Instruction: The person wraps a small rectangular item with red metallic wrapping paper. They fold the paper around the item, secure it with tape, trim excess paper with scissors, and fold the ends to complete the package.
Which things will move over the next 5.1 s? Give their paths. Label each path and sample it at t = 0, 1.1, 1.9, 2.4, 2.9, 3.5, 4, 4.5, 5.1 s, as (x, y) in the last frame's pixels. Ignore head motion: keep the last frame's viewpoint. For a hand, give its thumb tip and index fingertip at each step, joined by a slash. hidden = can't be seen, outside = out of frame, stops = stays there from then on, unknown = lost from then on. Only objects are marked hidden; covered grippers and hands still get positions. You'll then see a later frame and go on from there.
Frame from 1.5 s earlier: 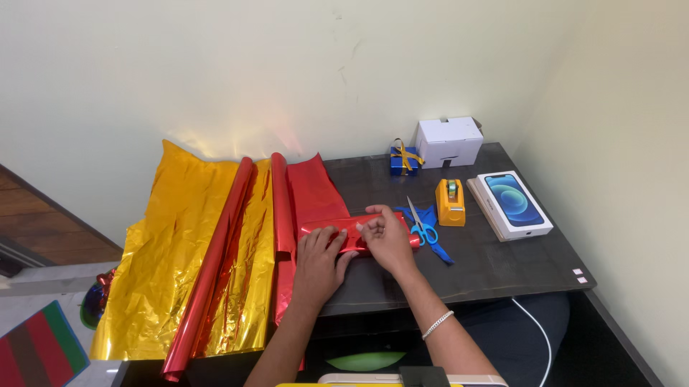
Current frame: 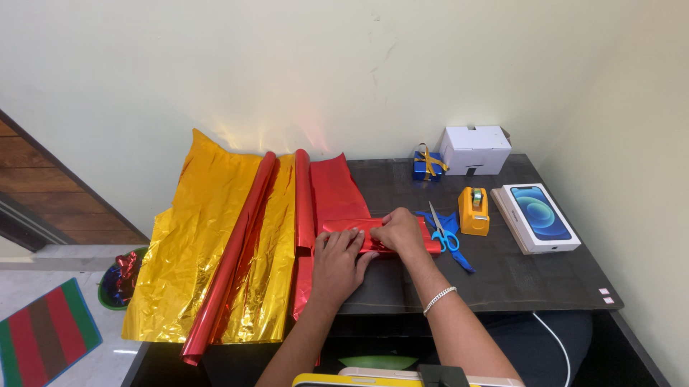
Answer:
right hand: (374, 232)/(388, 227) (376, 243)/(385, 234) (470, 206)/(485, 208) (470, 210)/(481, 215) (468, 209)/(482, 218) (483, 206)/(484, 216) (486, 189)/(488, 205) (480, 197)/(482, 205) (484, 204)/(483, 208)

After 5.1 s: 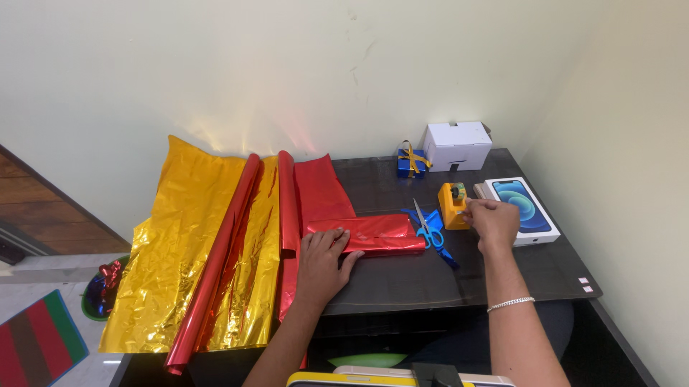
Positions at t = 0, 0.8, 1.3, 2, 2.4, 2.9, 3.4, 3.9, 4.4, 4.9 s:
piece of clear tape: hidden (461, 214) (462, 215) (415, 217) (364, 219) (374, 212) (375, 210) (356, 220) (348, 234) (348, 236)
left hand: (361, 253)/(346, 233) (361, 254)/(345, 233) (361, 254)/(345, 232) (347, 251)/(346, 231) (348, 253)/(347, 233) (353, 257)/(343, 235) stops
right hand: (468, 200)/(467, 203) (467, 213)/(465, 215) (463, 221)/(461, 221) (409, 227)/(420, 218) (361, 258)/(364, 216) (373, 256)/(374, 211) (371, 256)/(377, 210) (360, 218)/(360, 224) (350, 233)/(356, 238) (350, 233)/(365, 238)

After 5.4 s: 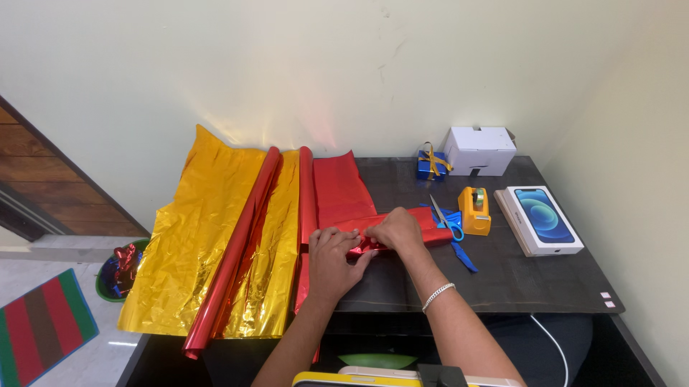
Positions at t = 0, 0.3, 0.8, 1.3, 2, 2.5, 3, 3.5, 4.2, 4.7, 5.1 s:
small box wrapped in red foil paper: (379, 231) (380, 231) (382, 229) (383, 230) (387, 229) (388, 231) (391, 230) (391, 229) (386, 247) (390, 238) (403, 212)
red foil paper roll with loose sheet: (310, 219) (310, 219) (310, 219) (310, 219) (310, 219) (317, 216) (332, 226) (350, 226) stops
left hand: (374, 255)/(357, 239) (372, 254)/(357, 240) (367, 254)/(358, 239) (370, 252)/(357, 238) (350, 235)/(341, 217) (314, 216)/(307, 206) (349, 215)/(345, 209) (365, 230)/(350, 205) (381, 252)/(365, 225) (385, 245)/(370, 213) (355, 197)/(346, 187)
right hand: (368, 233)/(383, 239) (370, 235)/(384, 243) (378, 254)/(367, 235) (388, 265)/(382, 243) (386, 256)/(392, 230) (383, 258)/(389, 233) (385, 258)/(390, 235) (399, 250)/(416, 232) (395, 245)/(426, 231) (402, 240)/(434, 220) (415, 221)/(438, 203)

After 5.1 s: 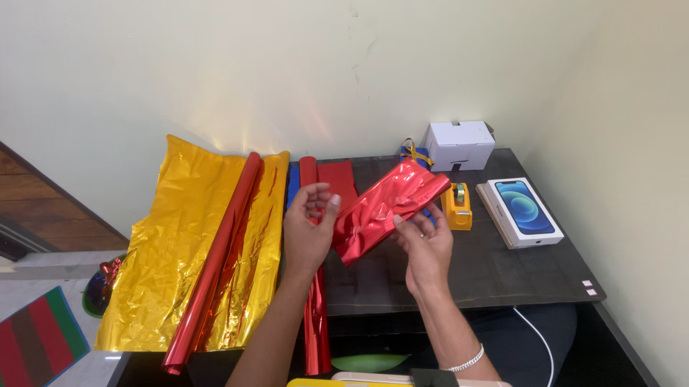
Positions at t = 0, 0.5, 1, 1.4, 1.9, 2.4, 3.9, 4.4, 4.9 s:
small box wrapped in red foil paper: (386, 211) (362, 203) (316, 204) (293, 209) (285, 209) (278, 206) (281, 214) stops
blue-handled scissors: (413, 208) (403, 202) (395, 197) (385, 226) (388, 240) (389, 248) (350, 255) stops
left hand: (337, 198)/(328, 189) (348, 211)/(363, 210) (305, 210)/(308, 206) (301, 207)/(288, 199) (311, 209)/(283, 197) (308, 207)/(270, 204) (323, 212)/(270, 211) stops
right hand: (399, 219)/(421, 200) (375, 214)/(389, 201) (383, 224)/(385, 205) (394, 232)/(397, 228) (395, 249)/(403, 230) (387, 254)/(394, 237) (343, 265)/(338, 267) stops

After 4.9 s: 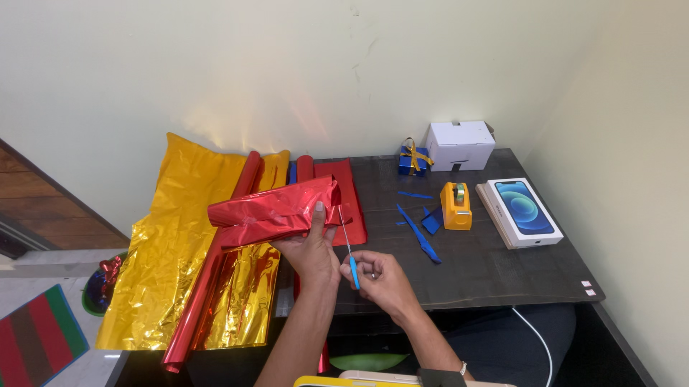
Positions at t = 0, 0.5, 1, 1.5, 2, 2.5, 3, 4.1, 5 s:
small box wrapped in red foil paper: (277, 212) (276, 212) (276, 213) (285, 217) (286, 217) (292, 217) (299, 220) (305, 224) (306, 226)
blue-handled scissors: (350, 255) (349, 255) (349, 257) (354, 255) (355, 256) (361, 251) (363, 246) stops
left hand: (322, 211)/(271, 213) (321, 210)/(271, 211) (322, 211)/(272, 210) (328, 216)/(278, 213) (329, 216)/(282, 212) (337, 220)/(285, 214) (342, 224)/(288, 219) (347, 230)/(296, 220) (337, 227)/(294, 220)
right hand: (342, 270)/(340, 267) (340, 271)/(340, 267) (341, 272)/(341, 270) (345, 269)/(343, 268) (348, 268)/(346, 270) (352, 263)/(350, 266) (354, 257)/(352, 260) (358, 254)/(356, 253) (358, 259)/(359, 256)

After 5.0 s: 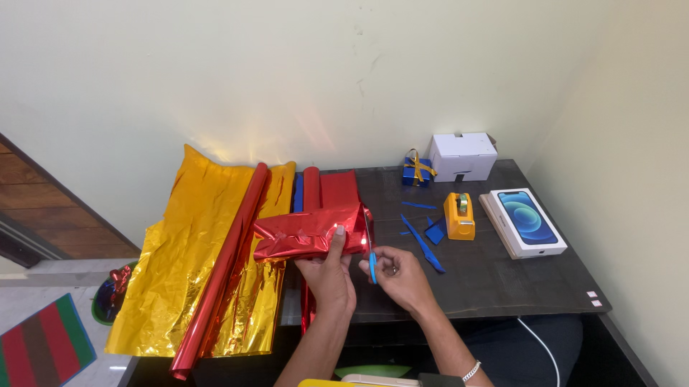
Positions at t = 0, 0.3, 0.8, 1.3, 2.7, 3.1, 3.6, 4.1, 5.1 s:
small box wrapped in red foil paper: (310, 232) (301, 228) (301, 228) (302, 227) (308, 226) (333, 219) (353, 214) (382, 229) (366, 245)
blue-handled scissors: (370, 252) (375, 251) (378, 247) (377, 247) (421, 256) (420, 268) stops
left hand: (340, 233)/(298, 226) (344, 235)/(291, 219) (347, 240)/(300, 219) (349, 241)/(300, 220) (333, 229)/(307, 214) (349, 228)/(339, 210) (372, 229)/(388, 221) (362, 224)/(351, 220) (381, 228)/(362, 211)
right hand: (362, 265)/(363, 262) (367, 263)/(363, 260) (375, 252)/(364, 261) (372, 253)/(366, 261) (416, 266)/(430, 263) (383, 257)/(395, 236) (385, 238)/(392, 212) (404, 223)/(410, 197) (398, 227)/(395, 207)

